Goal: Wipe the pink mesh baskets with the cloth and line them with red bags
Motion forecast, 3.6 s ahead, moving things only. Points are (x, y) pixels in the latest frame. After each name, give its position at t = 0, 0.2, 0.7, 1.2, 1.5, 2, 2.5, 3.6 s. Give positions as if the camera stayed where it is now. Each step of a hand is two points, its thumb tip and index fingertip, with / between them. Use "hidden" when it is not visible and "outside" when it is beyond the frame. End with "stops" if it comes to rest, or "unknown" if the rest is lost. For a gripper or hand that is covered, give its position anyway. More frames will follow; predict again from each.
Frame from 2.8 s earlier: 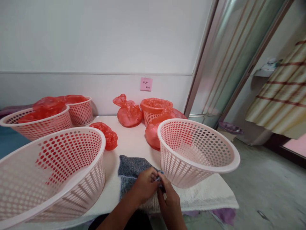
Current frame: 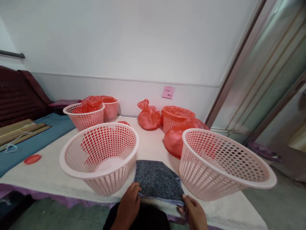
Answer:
dark gray cleaning cloth: (157, 181) (156, 184) (156, 186) (155, 186) (154, 186) (155, 185) (152, 185) (142, 181)
left hand: (135, 195)/(142, 190) (132, 196)/(138, 193) (135, 192)/(137, 195) (133, 196)/(136, 197) (133, 196)/(137, 196) (133, 195)/(137, 196) (133, 195)/(137, 195) (132, 196)/(137, 193)

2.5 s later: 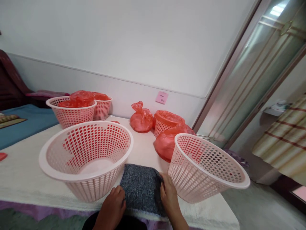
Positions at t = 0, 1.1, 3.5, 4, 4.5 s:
dark gray cleaning cloth: (142, 188) (132, 184) (127, 146) (163, 169) (154, 165)
pink mesh basket: (89, 159) (89, 159) (127, 186) (121, 185) (115, 184)
left hand: (121, 200)/(126, 200) (121, 201)/(126, 198) (101, 208)/(103, 177) unknown
right hand: (163, 182)/(158, 172) (137, 177)/(136, 168) (131, 157)/(121, 140) (162, 172)/(161, 156) (150, 169)/(152, 152)

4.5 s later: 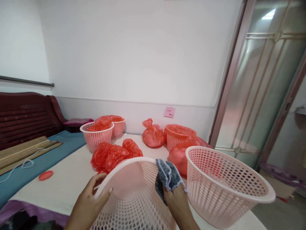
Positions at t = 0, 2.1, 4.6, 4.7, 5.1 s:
dark gray cleaning cloth: (167, 177) (182, 223) (150, 190) (154, 182) (137, 189)
left hand: (110, 185)/(106, 175) (118, 224)/(116, 212) unknown
right hand: (165, 181)/(164, 165) outside (159, 185)/(155, 186) (155, 181)/(153, 178) (132, 200)/(128, 183)

